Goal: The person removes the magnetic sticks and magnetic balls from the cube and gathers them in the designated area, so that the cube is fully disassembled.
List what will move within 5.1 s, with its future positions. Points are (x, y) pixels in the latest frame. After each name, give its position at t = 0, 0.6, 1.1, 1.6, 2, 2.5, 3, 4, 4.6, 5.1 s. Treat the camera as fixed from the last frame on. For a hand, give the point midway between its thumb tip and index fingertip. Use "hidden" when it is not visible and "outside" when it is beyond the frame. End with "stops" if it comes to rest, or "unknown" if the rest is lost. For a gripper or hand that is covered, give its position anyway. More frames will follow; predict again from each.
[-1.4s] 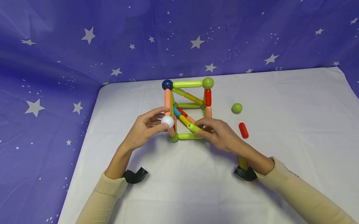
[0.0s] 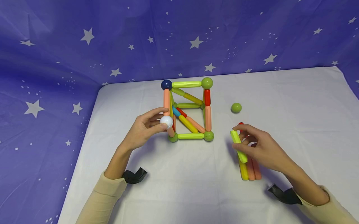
long lime green magnetic stick: (239, 147) (263, 158) (262, 165) stops
short blue magnetic stick: (176, 112) (176, 112) (176, 112) (176, 112) (176, 112) (176, 112) (176, 112) (177, 108) (184, 117) (193, 122)
long yellow magnetic stick: (188, 124) (188, 124) (188, 124) (188, 124) (188, 124) (188, 124) (181, 118) (187, 124) (193, 137) (199, 143)
right hand: (232, 140) (255, 151) (255, 156) (254, 147) (229, 140) (186, 124) (179, 118) (181, 114) (187, 128) (194, 133)

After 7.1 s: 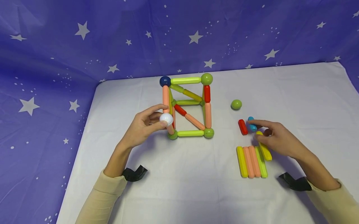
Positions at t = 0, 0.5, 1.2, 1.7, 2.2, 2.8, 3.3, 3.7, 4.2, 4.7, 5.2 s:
long yellow magnetic stick: (264, 146) (263, 145) (263, 144) (262, 144) (265, 146) (267, 156) (266, 160) (266, 162) (267, 166) stops
right hand: (253, 131) (253, 131) (254, 130) (254, 131) (256, 132) (261, 144) (262, 149) (262, 151) (261, 143) (228, 108) (204, 94)

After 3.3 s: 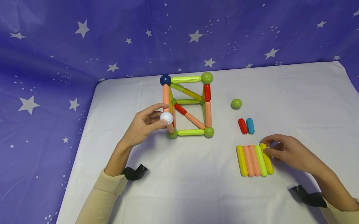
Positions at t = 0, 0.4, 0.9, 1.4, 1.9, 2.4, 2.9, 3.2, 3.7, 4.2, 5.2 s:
short red magnetic stick: (208, 93) (208, 93) (208, 93) (208, 93) (207, 92) (208, 93) (207, 94) (209, 94) (209, 94) (210, 94) (247, 113)
right hand: (262, 148) (262, 150) (261, 143) (228, 107) (204, 93) (204, 93) (204, 93) (205, 94) (205, 93) (207, 94) (243, 113)

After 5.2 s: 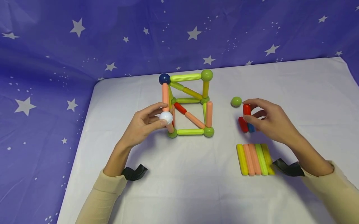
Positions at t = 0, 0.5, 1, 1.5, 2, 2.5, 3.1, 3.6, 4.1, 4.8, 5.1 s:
short red magnetic stick: (247, 111) (260, 120) (258, 123) (256, 124) (254, 122) stops
long peach magnetic stick: (209, 114) (209, 114) (209, 114) (209, 114) (209, 114) (209, 114) (209, 114) (208, 114) (206, 115) (221, 119) (228, 126)
right hand: (243, 112) (256, 119) (255, 122) (255, 123) (255, 120) (230, 114) (206, 110) (204, 111) (202, 111) (216, 115) (224, 122)

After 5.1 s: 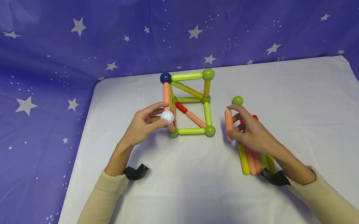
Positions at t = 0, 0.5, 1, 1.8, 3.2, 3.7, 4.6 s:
long peach magnetic stick: (229, 125) (246, 134) (270, 144) (277, 157) (274, 147) stops
magnetic stick and ball cube frame: (189, 104) (189, 104) (189, 104) (189, 104) (190, 104) (191, 109) (191, 112)
white magnetic ball: (167, 117) (167, 117) (167, 117) (167, 117) (169, 118) (178, 128) (189, 134)
left hand: (167, 113) (168, 113) (167, 113) (168, 113) (169, 114) (177, 126) (181, 126)
right hand: (226, 121) (241, 131) (265, 141) (271, 148) (213, 132) (215, 130) (195, 134)

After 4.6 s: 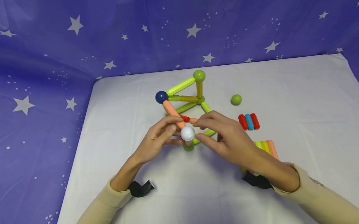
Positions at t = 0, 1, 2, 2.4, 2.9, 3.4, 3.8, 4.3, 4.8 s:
magnetic stick and ball cube frame: (190, 111) (189, 111) (191, 117) (193, 118) (185, 121) (185, 122) (187, 123) stops
white magnetic ball: (188, 133) (189, 132) (216, 120) (218, 126) (210, 125) (209, 134) (211, 136) (213, 135) (219, 134)
left hand: (179, 125) (162, 95) (172, 117) (176, 120) (169, 129) (167, 129) (169, 130) stops
right hand: (193, 133) (184, 138) (212, 123) (213, 130) (206, 130) (203, 139) (204, 142) (206, 141) (213, 139)

